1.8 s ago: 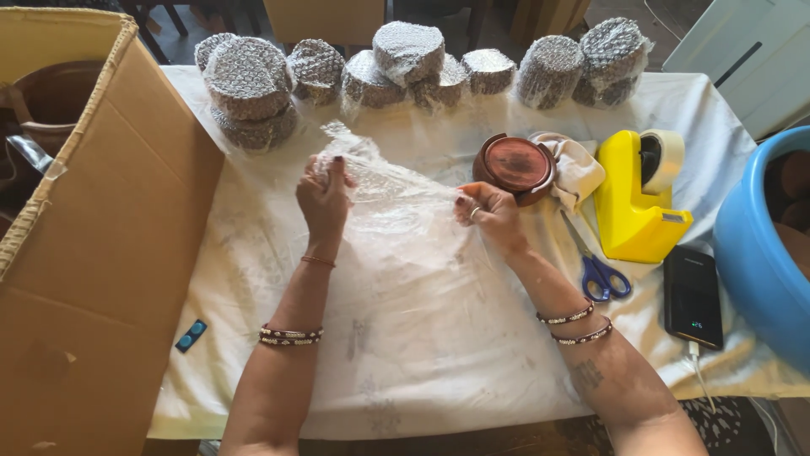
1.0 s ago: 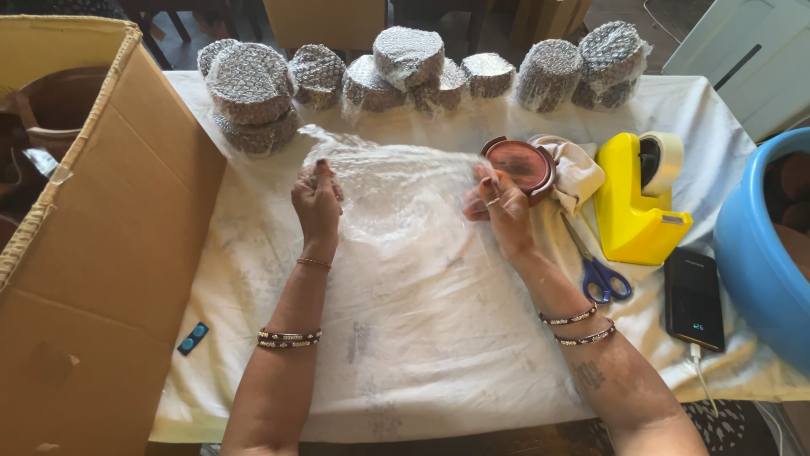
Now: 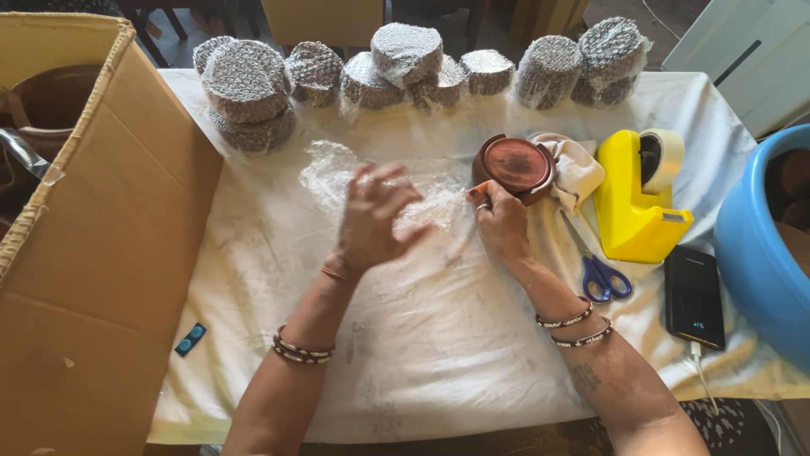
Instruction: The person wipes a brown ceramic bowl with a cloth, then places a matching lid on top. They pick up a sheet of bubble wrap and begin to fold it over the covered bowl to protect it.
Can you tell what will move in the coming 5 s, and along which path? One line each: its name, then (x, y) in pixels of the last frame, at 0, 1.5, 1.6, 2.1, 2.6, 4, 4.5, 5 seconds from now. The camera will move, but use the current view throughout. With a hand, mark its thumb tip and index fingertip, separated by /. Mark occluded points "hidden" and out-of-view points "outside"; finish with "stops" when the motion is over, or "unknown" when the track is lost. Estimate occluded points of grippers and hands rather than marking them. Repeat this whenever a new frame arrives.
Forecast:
clear bubble wrap sheet: (395, 198) (429, 223) (431, 200) (415, 194) (423, 224) (423, 239) stops
left hand: (433, 224)/(420, 200) (394, 194)/(412, 215) (371, 180)/(427, 193) (356, 166)/(373, 177) (400, 190)/(400, 199) (386, 184)/(395, 185) (386, 188)/(399, 188) (410, 200)/(418, 194)
right hand: (476, 193)/(474, 195) (479, 225)/(490, 223) (472, 209)/(474, 206) (469, 203)/(464, 193) (478, 214)/(461, 207) (472, 202)/(465, 184) (478, 191)/(472, 166) (460, 205)/(458, 203)

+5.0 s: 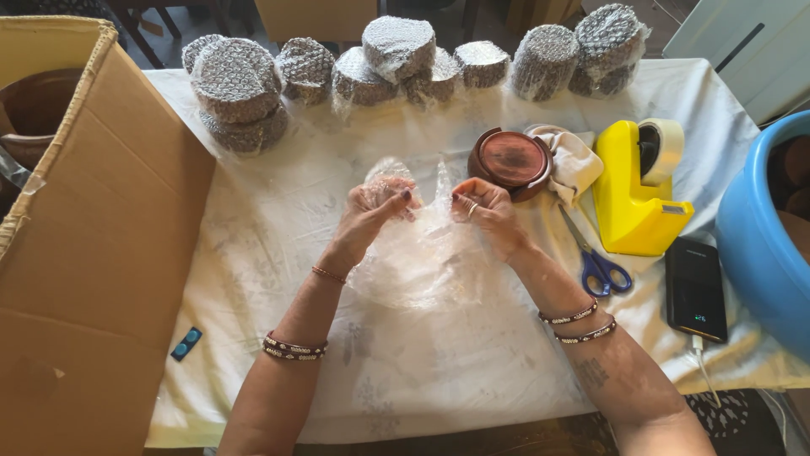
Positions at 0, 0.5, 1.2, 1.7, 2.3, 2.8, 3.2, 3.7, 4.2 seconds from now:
clear bubble wrap sheet: (424, 238) (417, 226) (412, 216) (418, 228) (421, 237) (420, 240) (425, 250) (424, 253) (426, 257)
left hand: (405, 194)/(413, 188) (367, 165)/(374, 169) (341, 159)/(355, 157) (383, 179)/(389, 178) (400, 188)/(398, 170) (398, 184)/(397, 190) (427, 209)/(423, 193) (418, 193)/(418, 202) (423, 200)/(414, 209)
right hand: (457, 198)/(455, 196) (489, 196)/(486, 168) (489, 176)/(494, 153) (479, 184)/(483, 173) (469, 191)/(473, 167) (476, 179)/(470, 189) (470, 183)/(464, 198) (450, 204)/(449, 200) (437, 216)/(444, 201)

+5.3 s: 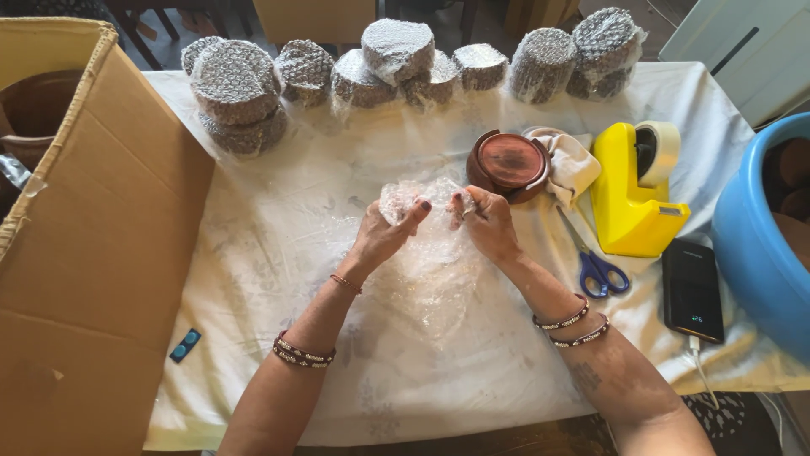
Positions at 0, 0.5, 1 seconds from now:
clear bubble wrap sheet: (430, 256) (418, 244) (409, 236)
left hand: (428, 204)/(418, 218) (400, 187)/(401, 195) (355, 163)/(375, 170)
right hand: (455, 195)/(454, 211) (464, 188)/(450, 193) (474, 182)/(469, 206)

